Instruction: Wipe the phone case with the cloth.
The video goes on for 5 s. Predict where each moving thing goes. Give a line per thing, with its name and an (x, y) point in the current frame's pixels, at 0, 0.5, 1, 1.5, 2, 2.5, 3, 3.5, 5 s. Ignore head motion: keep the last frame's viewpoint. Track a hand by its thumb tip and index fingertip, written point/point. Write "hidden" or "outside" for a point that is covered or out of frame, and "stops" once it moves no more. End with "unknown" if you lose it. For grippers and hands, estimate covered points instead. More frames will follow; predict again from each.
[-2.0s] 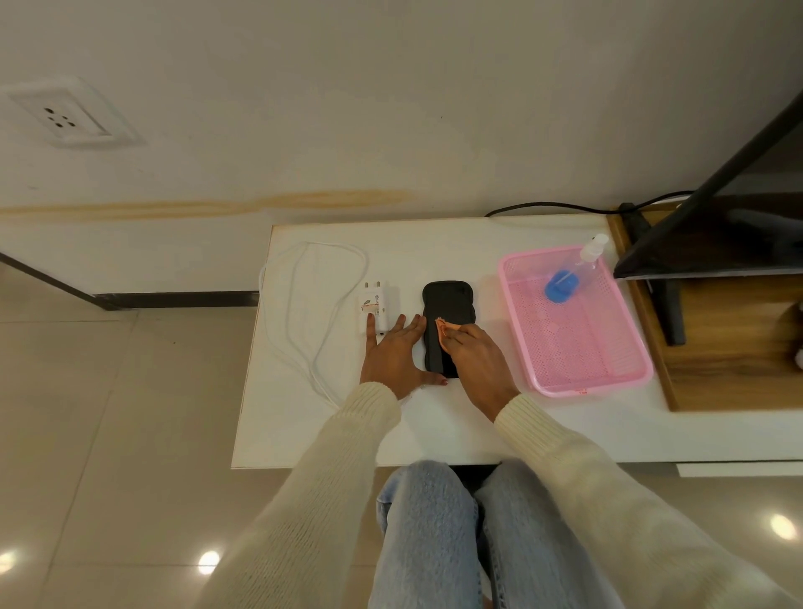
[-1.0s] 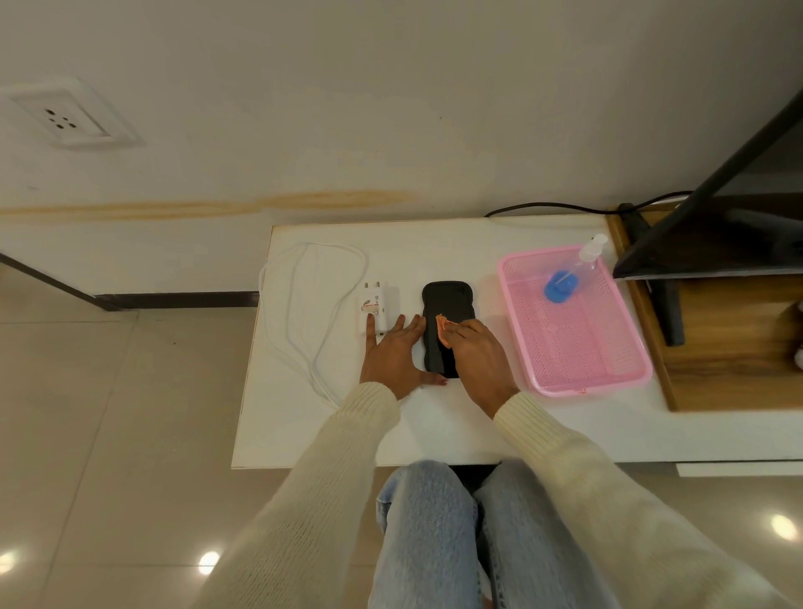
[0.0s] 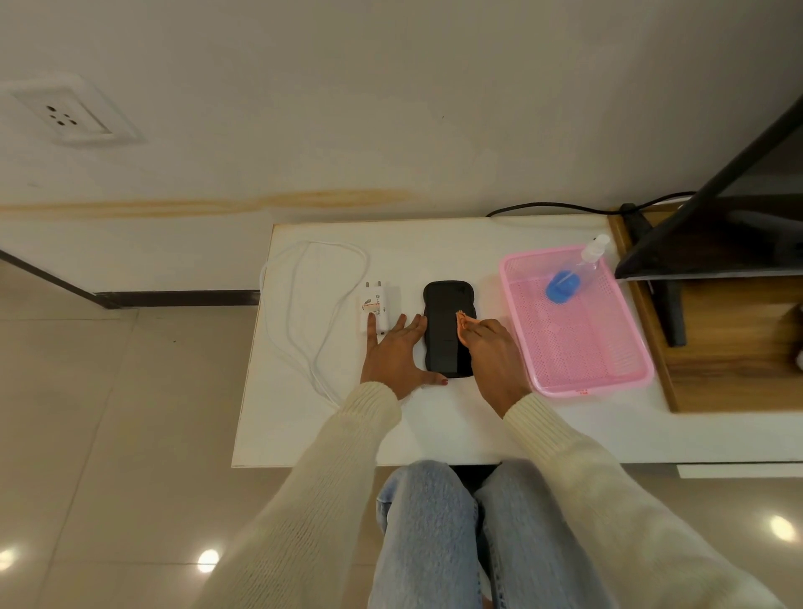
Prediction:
small orange cloth: (462, 324) (462, 324) (460, 327) (459, 327) (442, 337) (436, 348) (435, 349) (437, 347) (446, 352)
right hand: (467, 347)/(461, 322) (468, 349)/(462, 325) (467, 352)/(461, 327) (466, 348)/(459, 326) (447, 363)/(442, 343) (433, 378)/(428, 351) (430, 377)/(427, 352) (432, 374)/(428, 348) (458, 374)/(448, 357)

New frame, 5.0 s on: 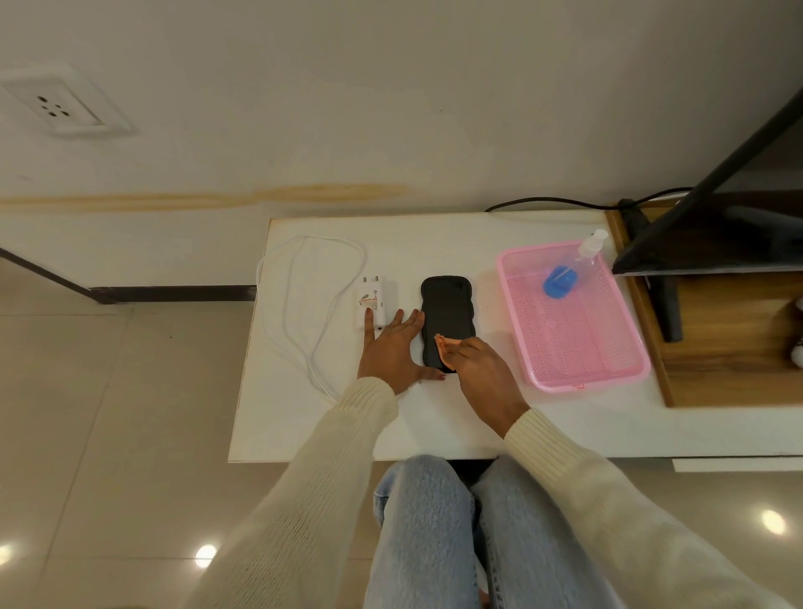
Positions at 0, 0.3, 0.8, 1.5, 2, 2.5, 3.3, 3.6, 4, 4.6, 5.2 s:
small orange cloth: (444, 347) (441, 345) (442, 345) (459, 347) (459, 349) (457, 346) (456, 339) (455, 344) (454, 344) (561, 290) (554, 323)
right hand: (455, 369)/(446, 352) (456, 378)/(447, 358) (456, 367)/(447, 347) (471, 372)/(463, 352) (474, 392)/(468, 363) (474, 394)/(467, 369) (470, 382)/(464, 357) (473, 377)/(466, 358) (465, 367)/(461, 351) (578, 303)/(565, 294) (557, 323)/(558, 330)

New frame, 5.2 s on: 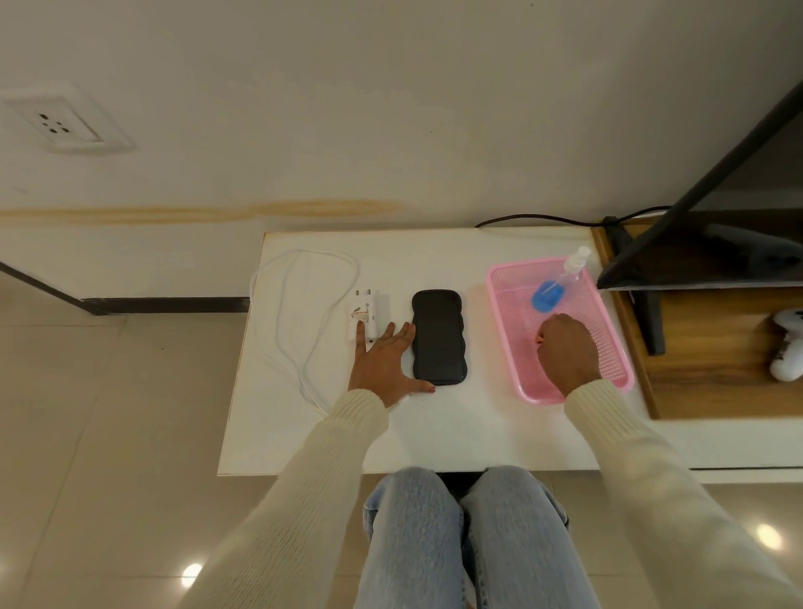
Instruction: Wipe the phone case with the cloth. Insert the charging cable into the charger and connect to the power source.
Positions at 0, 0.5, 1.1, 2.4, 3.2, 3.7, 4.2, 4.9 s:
small orange cloth: (541, 337) (558, 340) stops
white charger adapter: (363, 314) (363, 314) (361, 314) (415, 279) (381, 290) (369, 286) (368, 289) (373, 271)
white charging cable: (314, 252) (314, 252) (312, 252) (301, 253) (301, 253) (301, 253) (300, 258) (277, 270)
left hand: (438, 381)/(411, 318) (402, 357)/(398, 324) (321, 345)/(313, 318) (377, 273)/(401, 283) (379, 270)/(386, 274) (365, 266)/(367, 262) (364, 267)/(364, 263) (363, 246)/(377, 255)
right hand: (544, 337)/(545, 344) (453, 307)/(446, 298) (337, 331)/(380, 322) (428, 288)/(399, 289) (379, 311)/(403, 277) (397, 390)/(424, 414) (402, 401)/(412, 416) (450, 283)/(443, 278)

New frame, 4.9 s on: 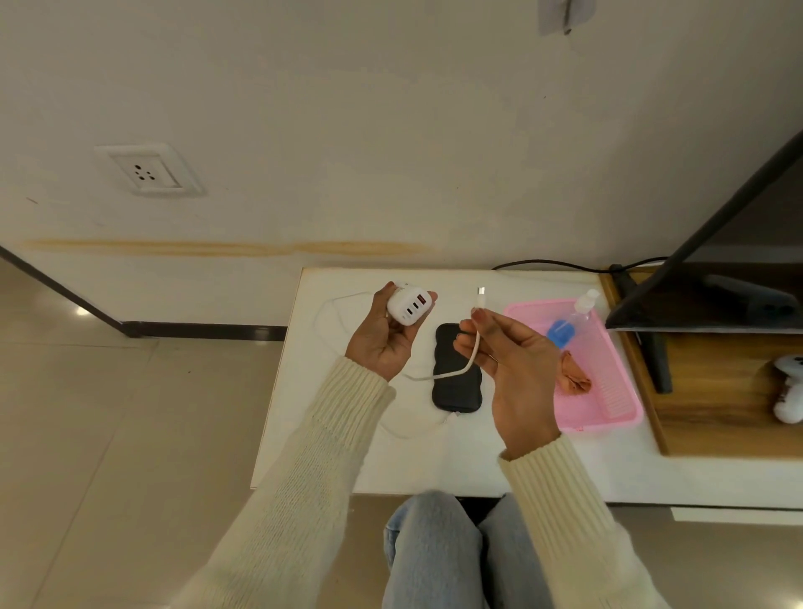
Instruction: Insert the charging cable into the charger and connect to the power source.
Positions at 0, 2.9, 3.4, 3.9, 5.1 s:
white charger adapter: (409, 304) hidden (438, 256) (458, 259) (113, 209)
white charging cable: (336, 299) (412, 416) (417, 435) (390, 432) (224, 387)
right hand: (479, 315)/(473, 311) (429, 275)/(435, 278) (437, 270)/(430, 265) (453, 270)/(445, 271) (108, 219)/(144, 219)

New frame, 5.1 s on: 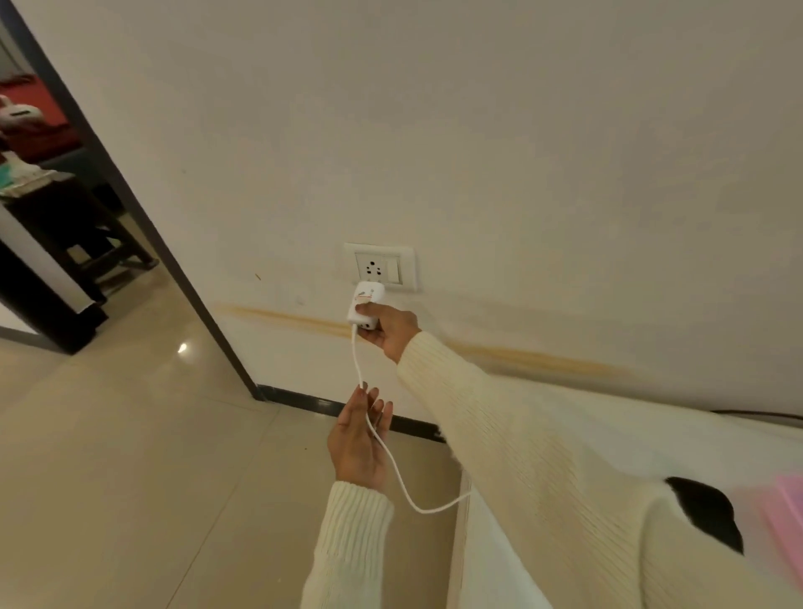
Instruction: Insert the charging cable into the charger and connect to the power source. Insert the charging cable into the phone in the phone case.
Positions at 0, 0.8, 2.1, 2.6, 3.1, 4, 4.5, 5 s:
white charger adapter: (366, 304) (363, 295) (366, 286) stops
white charging cable: (424, 511) (422, 494) (418, 481) (420, 479) (425, 484) (503, 478) (515, 474) (533, 485)
left hand: (366, 393)/(371, 387) (360, 384)/(367, 378) (360, 375)/(366, 369) (363, 381)/(367, 376) (387, 425)/(372, 418) (655, 577)/(615, 549) (656, 582)/(646, 576) (667, 572)/(673, 577)
right hand: (351, 310)/(368, 311) (349, 300)/(362, 305) (352, 284)/(372, 290) (368, 296)/(376, 304) (463, 427)/(452, 419) outside (776, 596)/(787, 608) (787, 510)/(753, 522)

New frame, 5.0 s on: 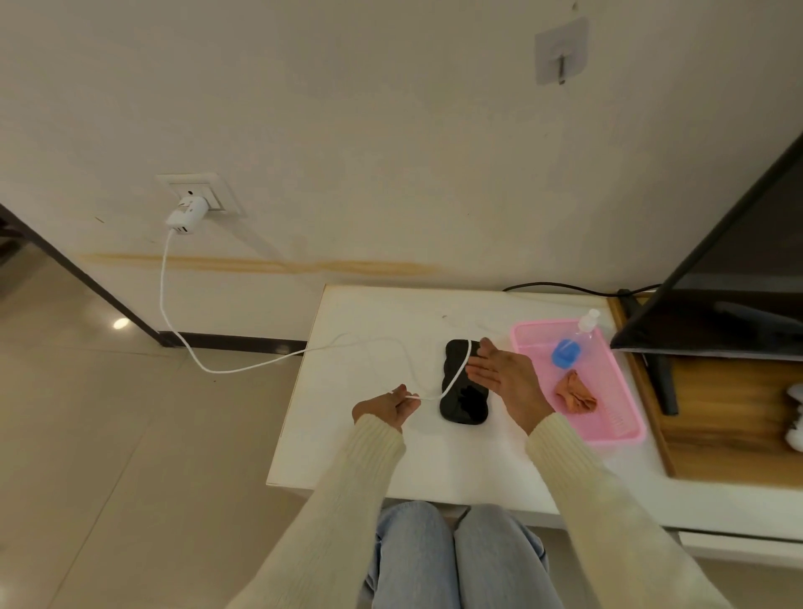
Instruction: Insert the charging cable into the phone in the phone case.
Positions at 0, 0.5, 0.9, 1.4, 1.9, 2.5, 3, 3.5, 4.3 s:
white charging cable: (310, 349) (310, 353) (313, 351) (319, 347) (320, 348) (310, 346) (311, 357) (309, 370) (310, 373)
phone in black wavy case: (464, 382) (464, 382) (464, 382) (469, 374) (453, 356) (442, 318) (439, 332) (436, 331) (422, 319)
left hand: (411, 394)/(409, 395) (423, 417)/(419, 417) (435, 364)/(415, 349) (494, 387)/(446, 370) (480, 346)/(450, 357) (450, 307)/(459, 296) (418, 298)/(449, 313) (407, 293)/(438, 307) (407, 283)/(430, 293)
right hand: (482, 338)/(474, 353) (471, 331)/(468, 338) (492, 347)/(487, 348) (504, 361)/(505, 357) (503, 358)/(502, 349) (499, 326)/(498, 314) (492, 340)/(490, 336) (470, 338)/(470, 345) (465, 340)/(467, 354)

